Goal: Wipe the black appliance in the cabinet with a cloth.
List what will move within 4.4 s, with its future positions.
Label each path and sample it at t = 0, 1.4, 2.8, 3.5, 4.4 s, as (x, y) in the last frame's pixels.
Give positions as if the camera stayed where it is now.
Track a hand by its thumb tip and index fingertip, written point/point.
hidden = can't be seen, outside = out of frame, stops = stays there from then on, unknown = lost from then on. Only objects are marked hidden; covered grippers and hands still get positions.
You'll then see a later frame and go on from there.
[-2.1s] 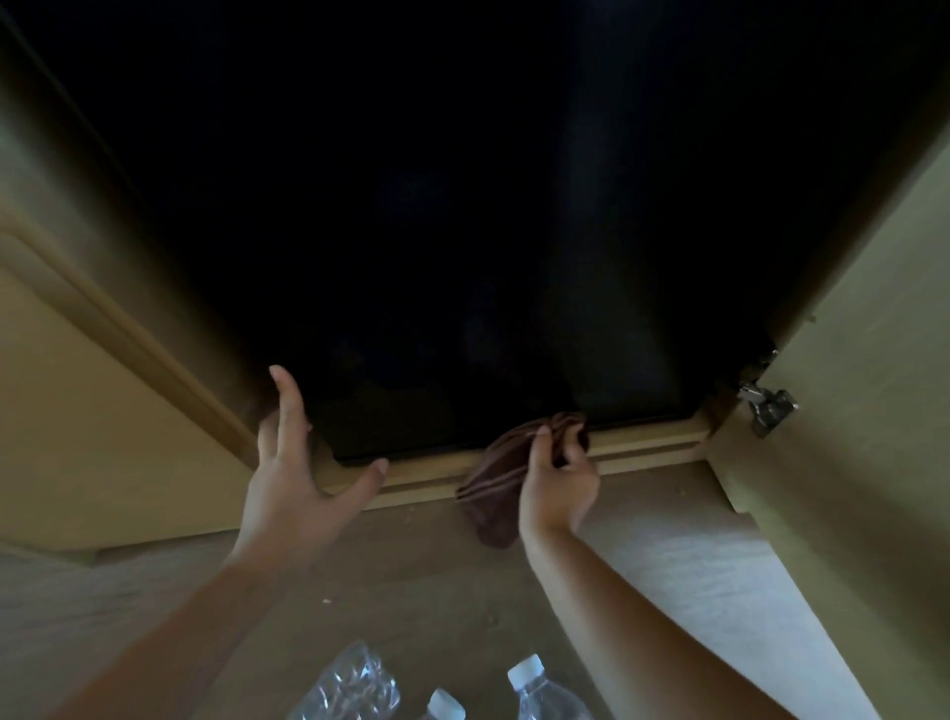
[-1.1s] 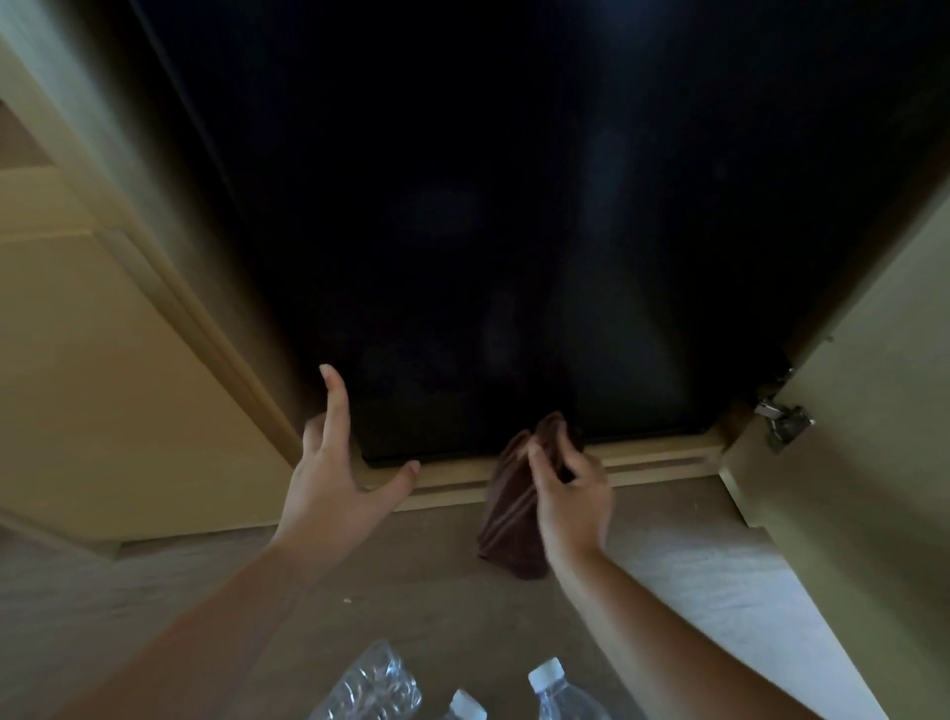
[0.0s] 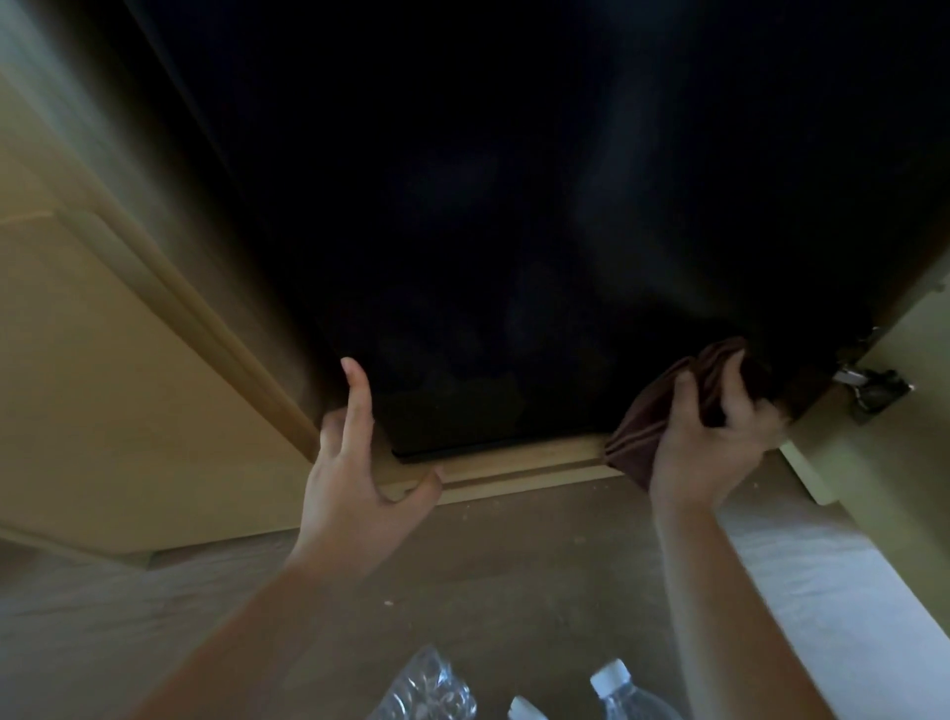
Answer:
brown cloth: (671, 408) (496, 438) (396, 434) (425, 482) (527, 487)
left hand: (448, 473)/(349, 354) (357, 457)/(293, 374) (314, 491)/(280, 411) (320, 485)/(289, 410) (376, 480)/(344, 400)
right hand: (678, 373)/(724, 353) (492, 411)/(536, 364) (380, 426)/(389, 378) (411, 454)/(416, 414) (522, 453)/(533, 430)

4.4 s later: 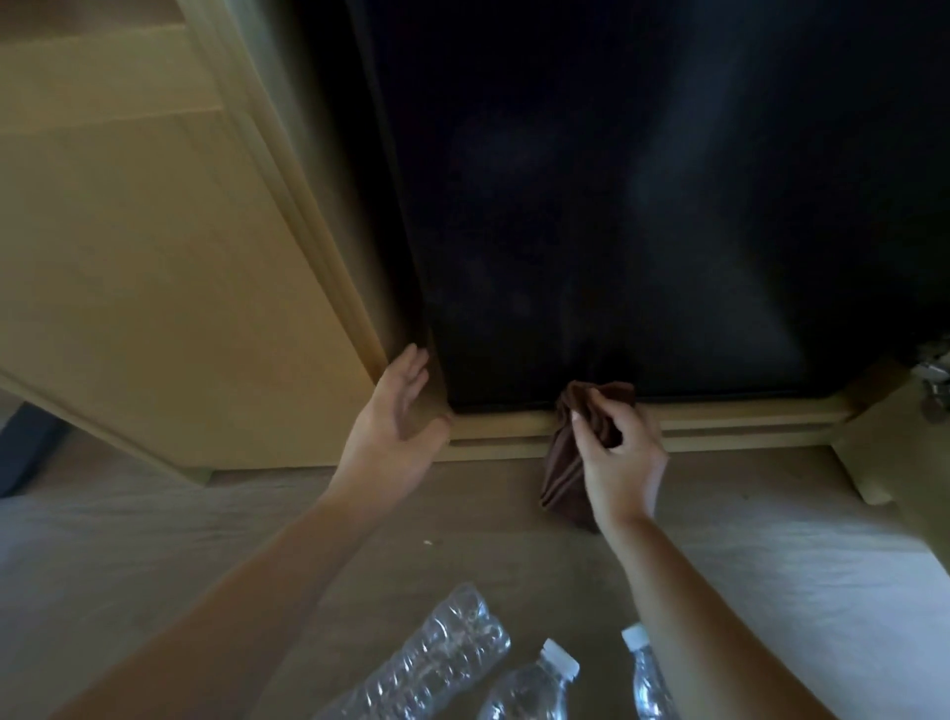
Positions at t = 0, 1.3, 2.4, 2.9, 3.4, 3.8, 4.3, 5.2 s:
brown cloth: (579, 448) (460, 477) (450, 478) (622, 473) (792, 464) (623, 452) (650, 338) outside
left hand: (442, 420)/(416, 341) (415, 395)/(396, 341) (397, 384)/(387, 339) (519, 363)/(423, 312) (519, 370)/(420, 308) (497, 360)/(417, 312) (473, 241)/(375, 157) outside
right hand: (577, 415)/(590, 394) (445, 425)/(453, 408) (443, 422)/(452, 407) (624, 410)/(631, 401) (809, 398)/(821, 391) (629, 388)/(636, 377) (685, 244)/(704, 221) unknown

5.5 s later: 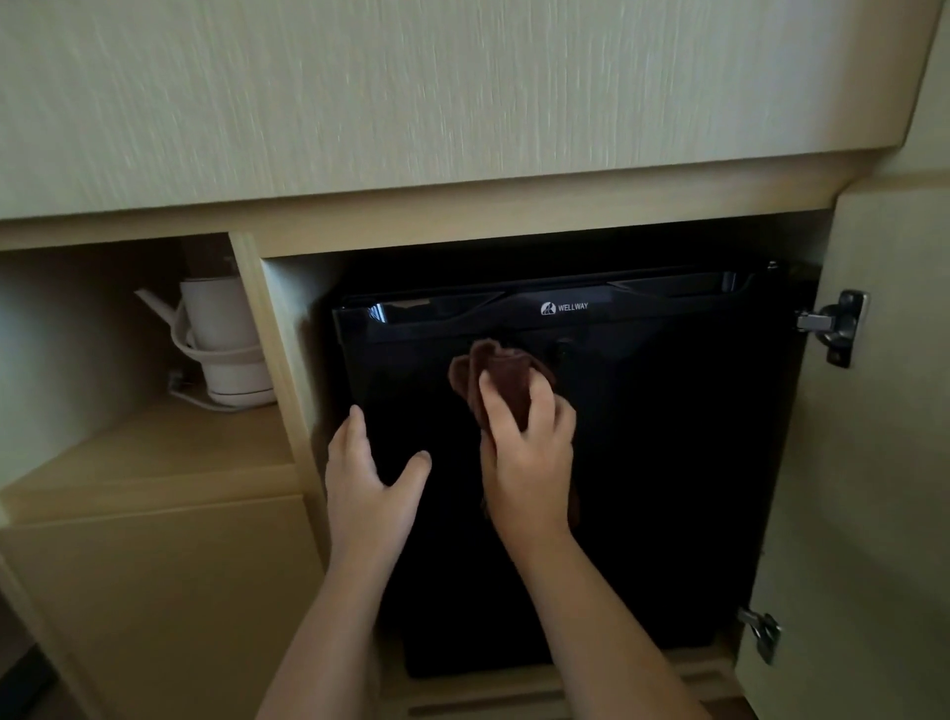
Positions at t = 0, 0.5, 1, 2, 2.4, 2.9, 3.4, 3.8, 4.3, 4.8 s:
brown cloth: (502, 389) (643, 390) (685, 389) (552, 441) (682, 448) (504, 391) (362, 432) (354, 399) (379, 417) (478, 435)
left hand: (424, 446)/(354, 394) (445, 458)/(356, 399) (443, 457)/(359, 399) (438, 457)/(357, 403) (435, 455)/(357, 403) (410, 463)/(359, 405) (273, 456)/(253, 405) (291, 472)/(266, 419) (295, 463)/(267, 413) (348, 483)/(315, 433)
right hand: (489, 423)/(486, 374) (618, 388)/(651, 342) (671, 364)/(703, 325) (547, 456)/(549, 399) (666, 439)/(696, 401) (490, 390)/(507, 336) (367, 448)/(351, 395) (351, 421)/(342, 366) (380, 435)/(365, 380) (464, 420)/(487, 370)

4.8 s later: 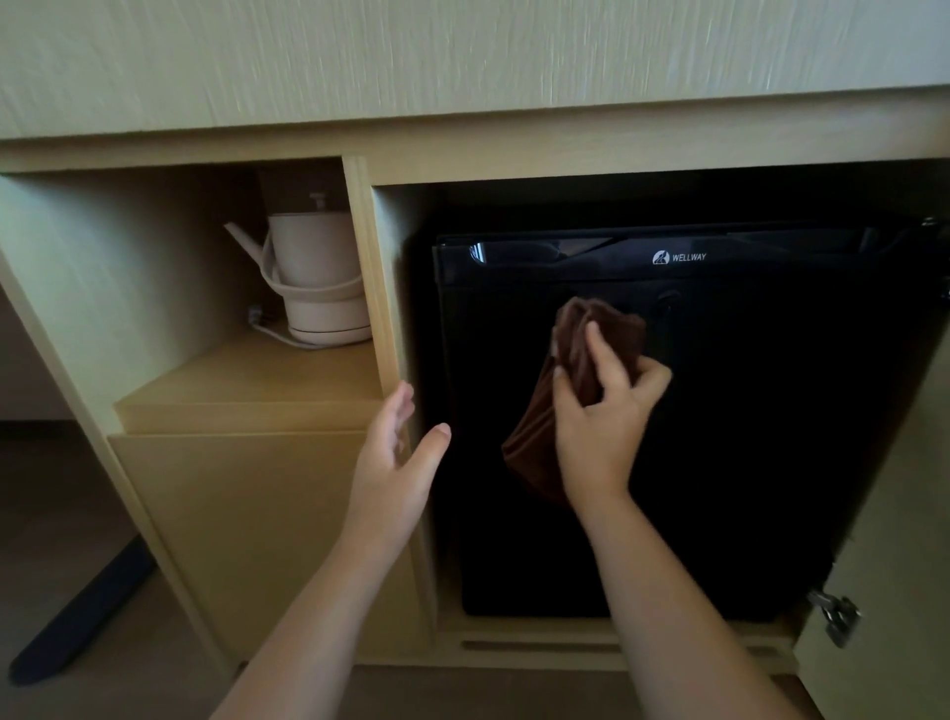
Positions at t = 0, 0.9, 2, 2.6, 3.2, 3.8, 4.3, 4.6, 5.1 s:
brown cloth: (572, 386) (605, 449) (715, 515) (703, 530) (533, 484) (619, 613) (680, 654) (647, 653) outside
left hand: (440, 422)/(407, 371) (536, 461)/(447, 389) (528, 537)/(461, 444) (528, 543)/(454, 448) (460, 522)/(426, 450) (522, 556)/(502, 491) (595, 603)/(578, 547) (567, 611)/(553, 566) (502, 678)/(483, 631)
right hand: (556, 370)/(588, 319) (586, 453)/(607, 398) (692, 510)/(716, 464) (693, 511)/(729, 484) (516, 472)/(553, 437) (595, 566)/(602, 520) (647, 608)/(646, 553) (619, 604)/(621, 555) (573, 663)/(555, 579)

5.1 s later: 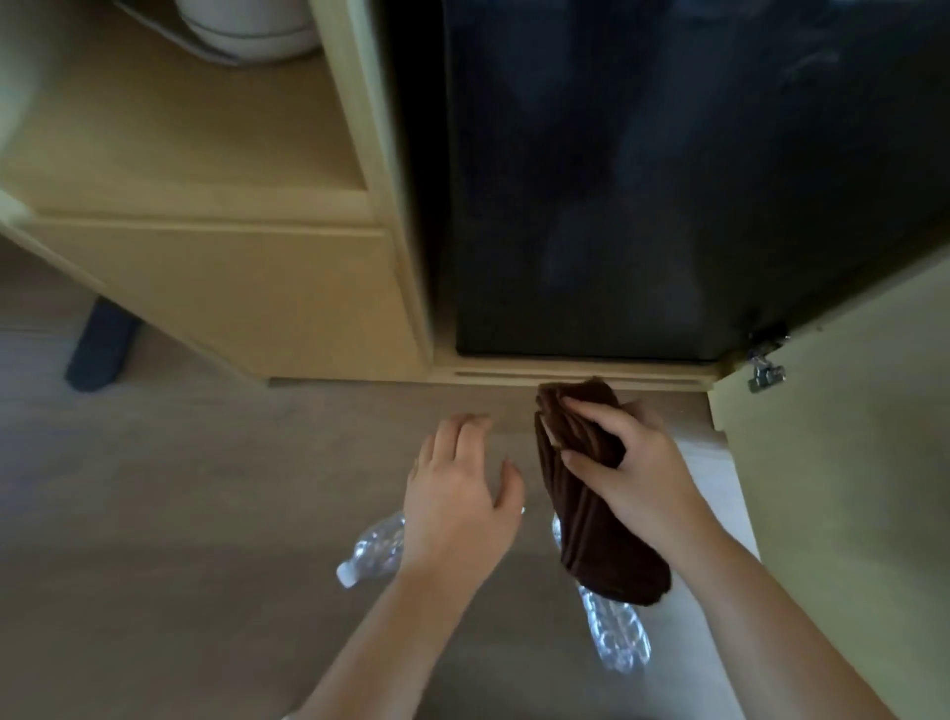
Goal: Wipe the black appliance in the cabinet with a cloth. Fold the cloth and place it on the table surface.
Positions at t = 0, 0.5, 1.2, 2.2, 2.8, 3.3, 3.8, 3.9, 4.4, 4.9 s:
brown cloth: (594, 493) (897, 679) hidden hidden hidden hidden hidden hidden hidden hidden
left hand: (505, 466)/(488, 424) (379, 626)/(379, 419) unknown
right hand: (560, 449)/(556, 392) (707, 480)/(664, 268) unknown

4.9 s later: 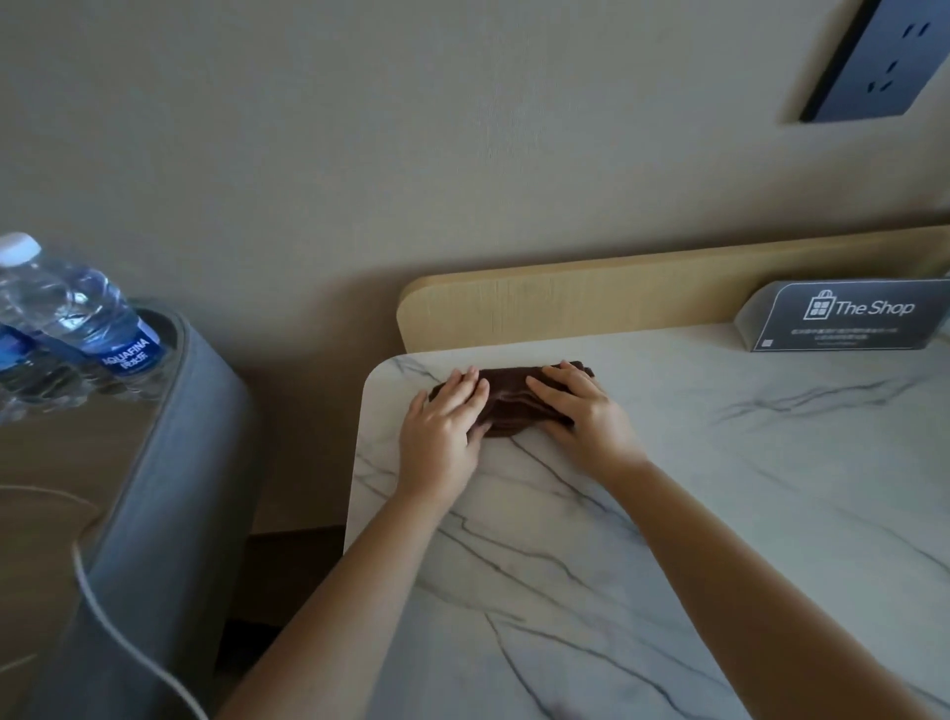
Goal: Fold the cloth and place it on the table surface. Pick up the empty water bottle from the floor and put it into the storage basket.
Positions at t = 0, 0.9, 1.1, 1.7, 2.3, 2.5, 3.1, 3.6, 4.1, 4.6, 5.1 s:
brown cloth: (509, 398) (510, 365) (510, 365) (510, 365) (510, 365) (510, 365) hidden hidden hidden hidden hidden
left hand: (476, 431)/(482, 389) (490, 517)/(478, 468) (519, 684)/(511, 621) outside unknown
right hand: (542, 419)/(533, 381) (573, 525)/(575, 475) (623, 683)/(628, 620) outside unknown

